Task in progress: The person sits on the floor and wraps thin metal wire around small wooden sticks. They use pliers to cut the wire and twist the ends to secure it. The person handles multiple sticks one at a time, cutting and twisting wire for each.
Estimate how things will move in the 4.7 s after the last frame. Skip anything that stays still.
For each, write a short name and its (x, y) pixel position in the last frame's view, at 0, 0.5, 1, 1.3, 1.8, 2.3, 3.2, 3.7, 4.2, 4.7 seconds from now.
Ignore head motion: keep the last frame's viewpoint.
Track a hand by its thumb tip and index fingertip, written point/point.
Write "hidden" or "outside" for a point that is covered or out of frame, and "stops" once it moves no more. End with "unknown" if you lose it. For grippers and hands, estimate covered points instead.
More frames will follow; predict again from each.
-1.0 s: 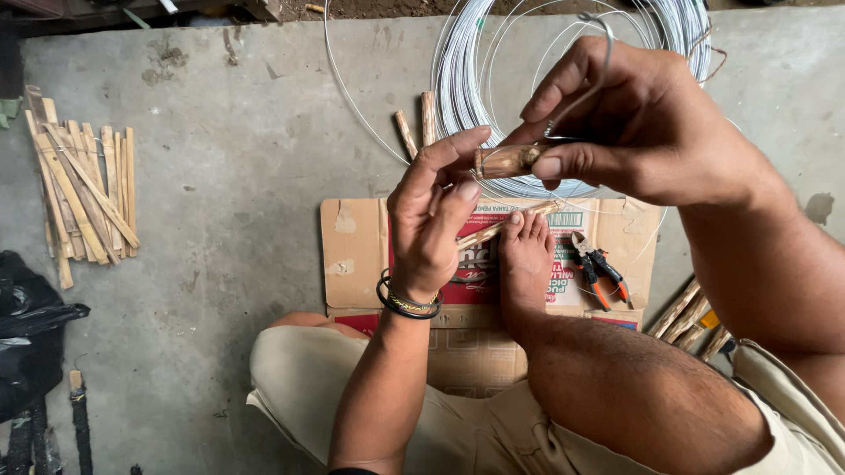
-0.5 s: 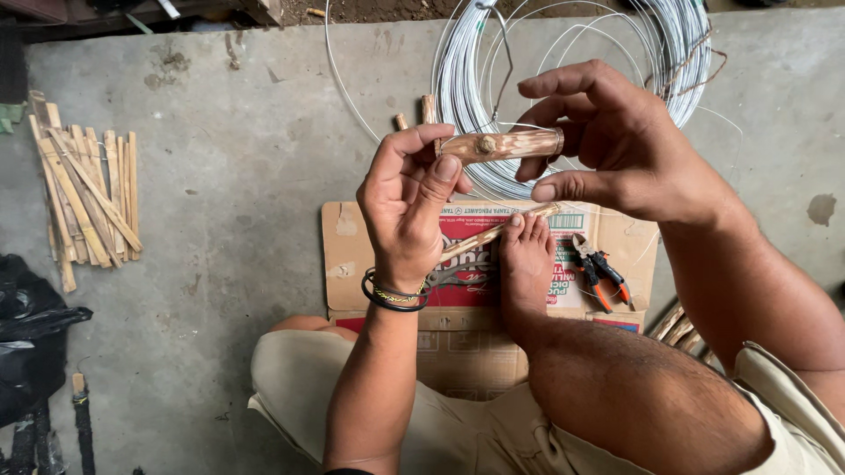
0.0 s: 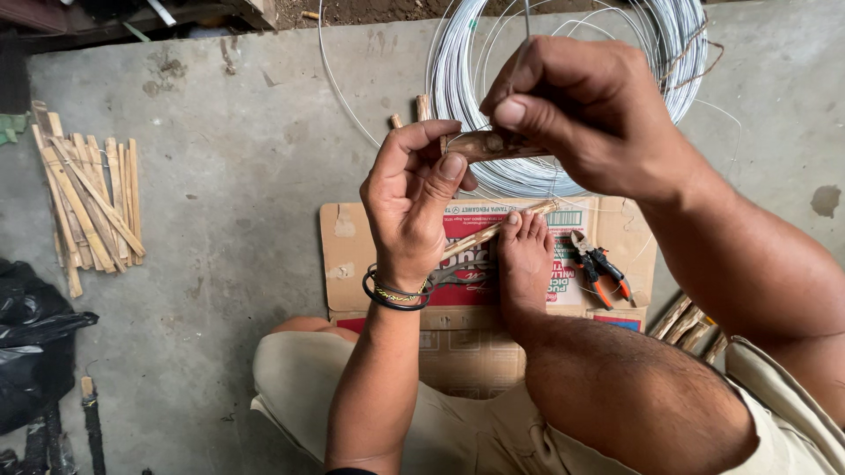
short wooden stick with wire hook: (502, 144) (503, 146) (490, 144) (492, 146) (495, 144) (500, 142) (538, 176) (550, 192) (533, 193) (522, 186)
left hand: (456, 158)/(451, 129) (457, 161)/(452, 130) (440, 153)/(440, 129) (441, 152)/(440, 129) (465, 156)/(460, 132) (441, 147)/(445, 126) (513, 196)/(498, 154) (524, 212)/(516, 167) (495, 205)/(498, 178) (462, 181)/(466, 166)
right hand: (507, 119)/(506, 117) (525, 83)/(534, 100) (522, 126)/(493, 92) (515, 119)/(487, 117) (500, 117)/(499, 129) (576, 59)/(516, 67) (536, 199)/(541, 175) (539, 205)/(556, 191) (525, 190)/(534, 185) (531, 221)/(520, 154)

